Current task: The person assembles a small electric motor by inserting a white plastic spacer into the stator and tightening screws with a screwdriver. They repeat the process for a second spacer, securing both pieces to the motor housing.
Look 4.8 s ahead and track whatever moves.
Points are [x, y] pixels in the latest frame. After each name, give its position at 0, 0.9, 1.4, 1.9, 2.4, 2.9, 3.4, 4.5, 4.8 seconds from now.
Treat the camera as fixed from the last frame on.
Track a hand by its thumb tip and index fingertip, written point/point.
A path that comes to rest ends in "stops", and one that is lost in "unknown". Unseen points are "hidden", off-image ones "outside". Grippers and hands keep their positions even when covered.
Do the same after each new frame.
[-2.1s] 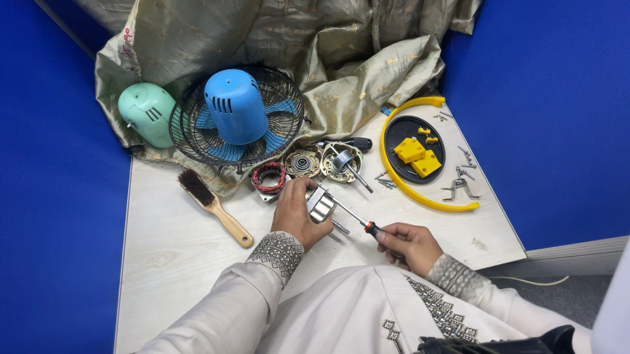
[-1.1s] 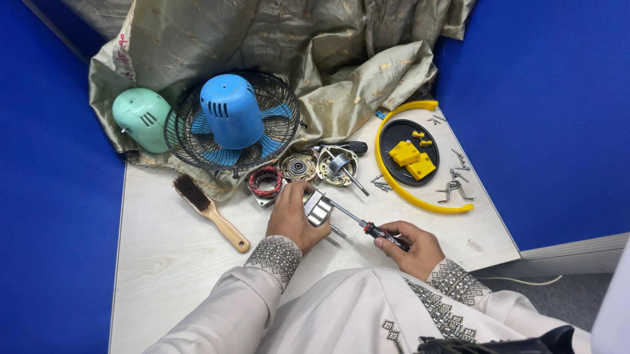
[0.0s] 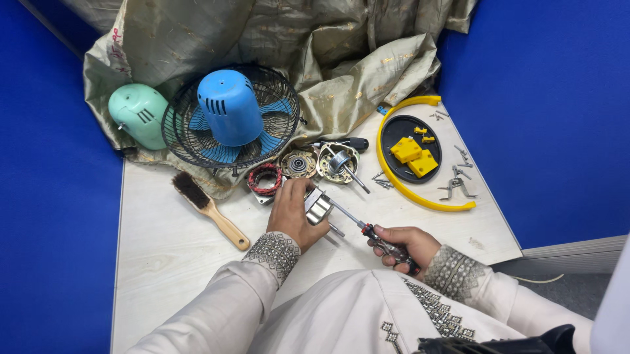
red and black screwdriver: [369, 231] [368, 228] [369, 225] [371, 224] [369, 226] [372, 238] [395, 224] [404, 215] [404, 215]
left hand: [325, 219]/[311, 183] [324, 220]/[308, 167] [323, 220]/[309, 166] [324, 220]/[311, 167] [324, 218]/[308, 167] [322, 220]/[306, 166] [325, 215]/[295, 171] [340, 223]/[297, 193] [332, 235]/[289, 185]
right hand: [378, 229]/[374, 244] [375, 247]/[377, 228] [379, 240]/[378, 226] [377, 235]/[380, 225] [375, 236]/[374, 231] [380, 241]/[376, 248] [407, 241]/[407, 221] [350, 220]/[343, 215] [351, 219]/[344, 211]

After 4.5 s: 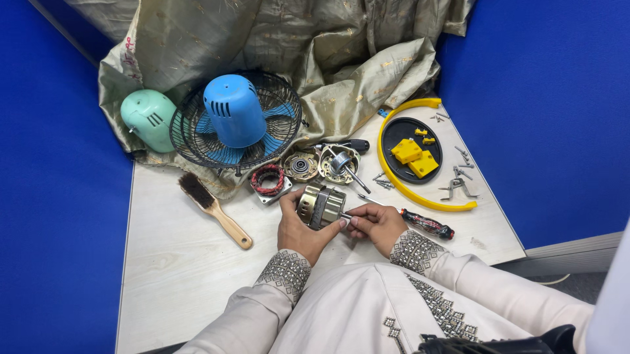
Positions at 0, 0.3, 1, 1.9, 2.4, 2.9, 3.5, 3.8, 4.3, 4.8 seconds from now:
silver electric motor: [321, 207] [318, 211] [325, 221] [329, 223] [330, 223] [331, 223] [331, 222] [334, 230] stops
small metal screw: [466, 166] [466, 166] [466, 166] [466, 166] [469, 165] [471, 165] [384, 182] [339, 212] stops
left hand: [343, 223]/[301, 193] [335, 234]/[293, 185] [329, 228]/[308, 205] [324, 220]/[312, 204] [322, 217]/[312, 203] [321, 217]/[312, 205] [326, 202]/[326, 193] [345, 217]/[342, 208] stops
right hand: [354, 220]/[347, 215] [354, 219]/[347, 212] [357, 224]/[352, 216] [474, 179]/[474, 171] [473, 179]/[476, 172] [472, 172]/[478, 170] [389, 188]/[386, 179] [356, 211]/[353, 205] [358, 211]/[352, 212] [356, 211]/[351, 215]

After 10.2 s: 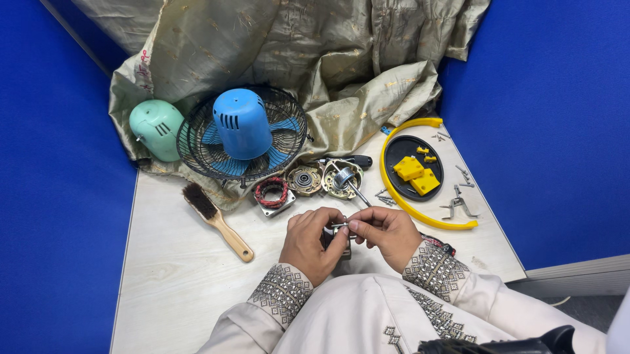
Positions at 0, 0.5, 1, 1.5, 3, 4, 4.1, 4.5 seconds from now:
small metal screw: [341, 225] [343, 223] [343, 218] [342, 216] [332, 201] stops
left hand: [344, 231]/[340, 220] [338, 224]/[337, 226] [339, 222]/[336, 226] [337, 219]/[332, 217] [325, 203]/[322, 197] [329, 209]/[327, 206] [329, 200]/[327, 204] [326, 197]/[324, 205]
right hand: [354, 226]/[350, 224] [350, 231]/[345, 222] [351, 222]/[346, 223] [351, 221]/[347, 215] [341, 209]/[339, 202] stops

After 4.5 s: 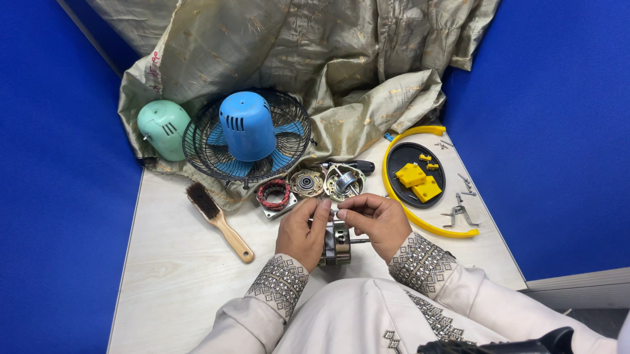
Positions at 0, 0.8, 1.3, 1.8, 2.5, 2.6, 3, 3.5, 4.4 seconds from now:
left hand: [329, 200]/[328, 209] [327, 212]/[324, 207] [332, 216]/[330, 210] [330, 210]/[327, 212] stops

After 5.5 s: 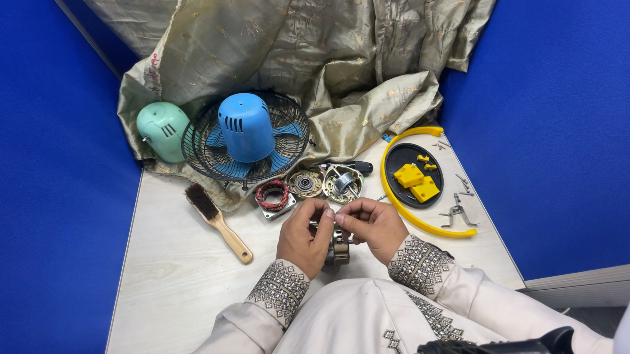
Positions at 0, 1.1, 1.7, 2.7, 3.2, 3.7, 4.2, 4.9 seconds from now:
left hand: [330, 212]/[327, 210] [328, 211]/[325, 209] [327, 211]/[325, 210] [327, 210]/[325, 209] [326, 209]/[323, 208] [327, 210]/[324, 209] [326, 211]/[323, 209] [300, 213]/[298, 213]

